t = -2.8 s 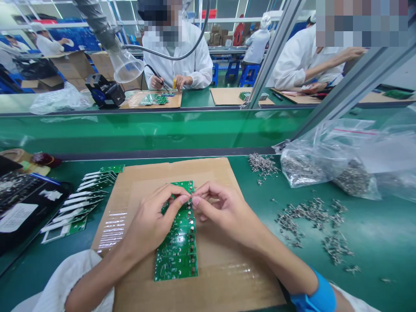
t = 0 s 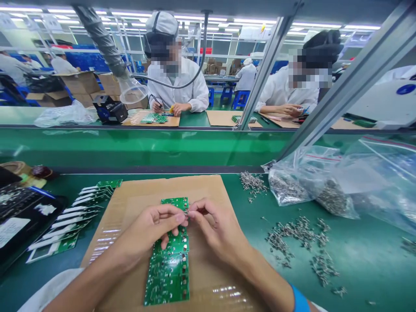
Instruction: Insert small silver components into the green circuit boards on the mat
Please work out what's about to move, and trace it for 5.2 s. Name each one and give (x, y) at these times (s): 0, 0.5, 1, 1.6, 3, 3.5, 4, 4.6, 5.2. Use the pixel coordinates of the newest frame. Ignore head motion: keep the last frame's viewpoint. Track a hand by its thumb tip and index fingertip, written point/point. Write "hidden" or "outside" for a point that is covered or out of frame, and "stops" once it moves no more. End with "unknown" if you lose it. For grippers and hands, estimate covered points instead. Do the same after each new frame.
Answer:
small silver component: (187, 213) (183, 215) (185, 227) (183, 220) (413, 247) hidden hidden hidden hidden
small silver component: hidden hidden hidden hidden hidden hidden (259, 208) (177, 207) (175, 203)
left hand: (187, 212)/(186, 219) (181, 213)/(181, 218) (177, 219)/(181, 227) (184, 214)/(181, 224) unknown
right hand: (192, 211)/(188, 217) (187, 212)/(187, 219) (183, 229)/(186, 234) (193, 219)/(185, 220) outside/(402, 250) (302, 203)/(300, 200) (260, 206)/(259, 208) (170, 207)/(178, 208) (170, 205)/(174, 208)

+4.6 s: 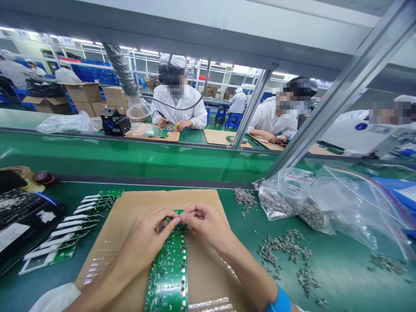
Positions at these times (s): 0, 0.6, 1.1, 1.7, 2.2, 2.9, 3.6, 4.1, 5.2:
small silver component: hidden hidden hidden hidden hidden hidden (203, 247) (182, 226) (187, 227)
left hand: (180, 217)/(181, 221) (176, 214)/(176, 217) (157, 222)/(173, 221) (155, 223)/(171, 218) (157, 223)/(171, 217) (157, 222)/(169, 216) (183, 240)/(190, 224) (176, 228)/(179, 230) (151, 235)/(171, 227)
right hand: (177, 215)/(182, 217) (176, 214)/(178, 217) (190, 212)/(191, 220) (189, 213)/(198, 216) (245, 222)/(243, 229) (283, 264)/(269, 255) (211, 249)/(207, 252) (179, 225)/(182, 237) (191, 227)/(196, 231)

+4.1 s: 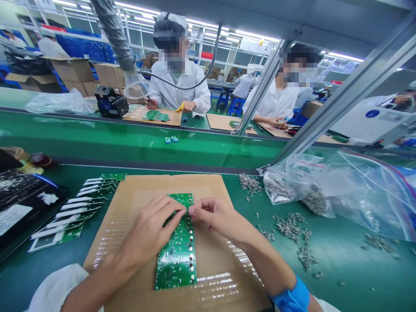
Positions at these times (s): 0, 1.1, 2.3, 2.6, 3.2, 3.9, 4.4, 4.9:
small silver component: hidden hidden hidden hidden hidden (243, 221) (206, 223) (185, 223)
left hand: (183, 211)/(186, 213) (157, 217)/(176, 211) (156, 219)/(174, 210) (160, 217)/(173, 210) (162, 217)/(175, 210) (164, 216)/(176, 210) (183, 227)/(191, 219) (180, 225)/(184, 228)
right hand: (186, 208)/(189, 219) (196, 210)/(201, 214) (197, 211)/(203, 215) (269, 231)/(254, 228) (260, 243)/(254, 245) (248, 221)/(243, 224) (206, 225)/(202, 218) (183, 227)/(186, 225)

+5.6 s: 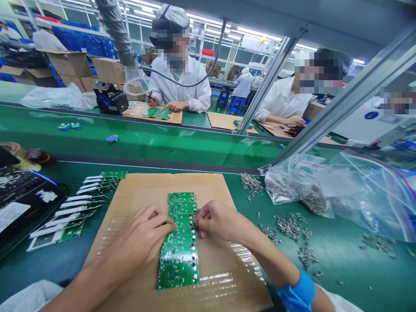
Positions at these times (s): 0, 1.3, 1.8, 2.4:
left hand: (165, 228)/(177, 229) (161, 228)/(174, 224) (192, 264)/(197, 258) (181, 269)/(190, 277)
right hand: (199, 225)/(201, 237) (259, 231)/(256, 233) (195, 256)/(194, 232) (186, 260)/(190, 263)

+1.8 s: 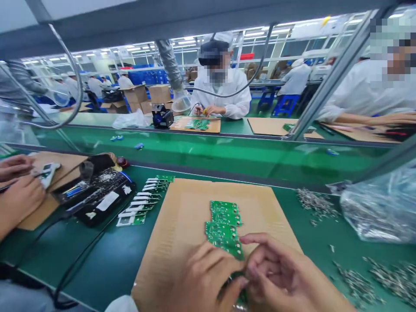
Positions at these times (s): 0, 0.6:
left hand: (242, 275)/(246, 270) (230, 275)/(240, 287)
right hand: (245, 266)/(242, 243) (236, 268)/(238, 274)

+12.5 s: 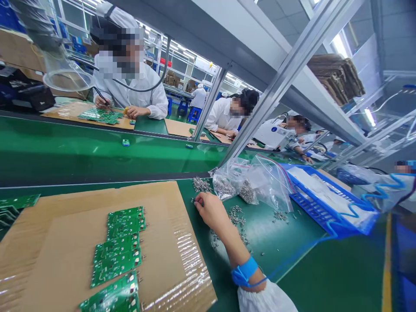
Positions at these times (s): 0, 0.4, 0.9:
right hand: (198, 203)/(196, 202) (194, 201)/(190, 201) (184, 210)/(187, 208)

